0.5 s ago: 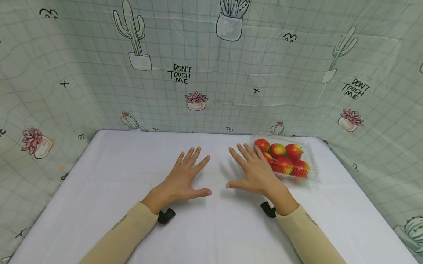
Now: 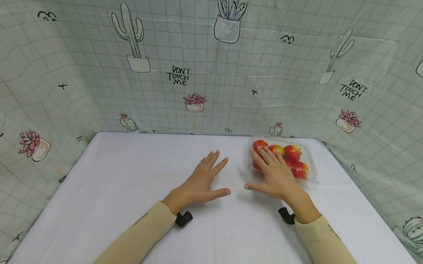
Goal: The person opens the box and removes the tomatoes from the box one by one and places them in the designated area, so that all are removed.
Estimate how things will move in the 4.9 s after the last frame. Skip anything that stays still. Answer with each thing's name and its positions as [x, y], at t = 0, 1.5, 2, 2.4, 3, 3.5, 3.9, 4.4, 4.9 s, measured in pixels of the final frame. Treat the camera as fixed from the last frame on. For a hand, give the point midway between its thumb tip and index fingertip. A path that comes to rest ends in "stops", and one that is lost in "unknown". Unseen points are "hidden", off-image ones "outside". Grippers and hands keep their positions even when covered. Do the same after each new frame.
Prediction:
clear plastic clamshell box of tomatoes: [282, 159] [282, 159] [282, 159] [281, 159] [280, 159] [275, 159] [268, 158] [260, 157] [253, 157]
left hand: [230, 174] [262, 166] [262, 162] [261, 162] [260, 163] [255, 163] [248, 163] [239, 162] [232, 163]
right hand: [249, 167] [295, 169] [300, 169] stops

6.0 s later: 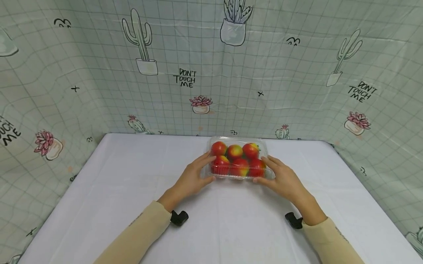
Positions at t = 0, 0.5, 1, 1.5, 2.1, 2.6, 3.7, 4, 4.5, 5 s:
clear plastic clamshell box of tomatoes: [238, 159] [231, 159] [226, 161] [222, 166] [218, 169] stops
left hand: [217, 167] [210, 169] [204, 171] [200, 177] [195, 181] [194, 182] [195, 182] [192, 178] [188, 179] [188, 182]
right hand: [258, 168] [252, 168] [248, 171] [244, 174] [241, 178] [240, 180] [241, 180] [241, 180] [232, 182] [212, 184]

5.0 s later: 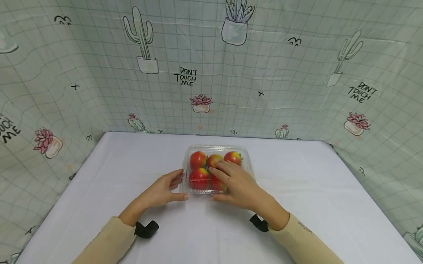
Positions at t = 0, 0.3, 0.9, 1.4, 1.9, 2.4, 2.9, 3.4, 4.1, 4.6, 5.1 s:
right hand: [212, 183] [201, 184] [190, 182] [189, 182] [189, 181] [189, 181] [189, 181] [189, 181] [190, 182] [190, 182] [195, 179]

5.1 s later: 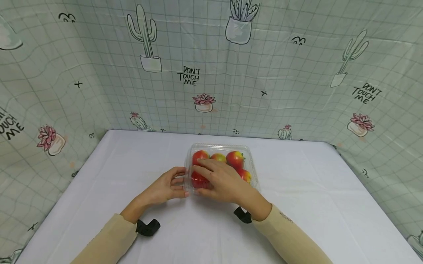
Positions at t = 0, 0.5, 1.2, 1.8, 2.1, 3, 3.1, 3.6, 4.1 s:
left hand: [190, 179] [191, 178] [199, 178] [217, 180] [225, 180] [248, 182] [250, 181] [253, 180] [254, 179]
right hand: [197, 179] [211, 179] [229, 181] [241, 181] [247, 179] [256, 180] stops

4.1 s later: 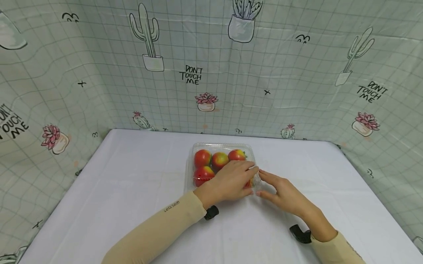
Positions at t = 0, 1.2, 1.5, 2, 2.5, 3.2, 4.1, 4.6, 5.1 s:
left hand: [256, 179] [256, 180] [254, 181] [254, 180] [258, 180] [259, 182] [257, 173] [251, 174] [231, 180]

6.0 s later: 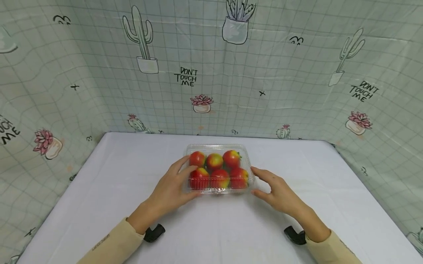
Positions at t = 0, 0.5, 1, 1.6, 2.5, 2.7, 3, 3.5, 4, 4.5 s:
left hand: [201, 180] [196, 179] [194, 179] [194, 178] [191, 171] [192, 166] [189, 159] [187, 147] [185, 136] [185, 133]
right hand: [253, 179] [252, 180] [254, 180] [256, 180] [259, 170] [259, 165] [259, 159] [260, 148] [257, 140] [258, 136]

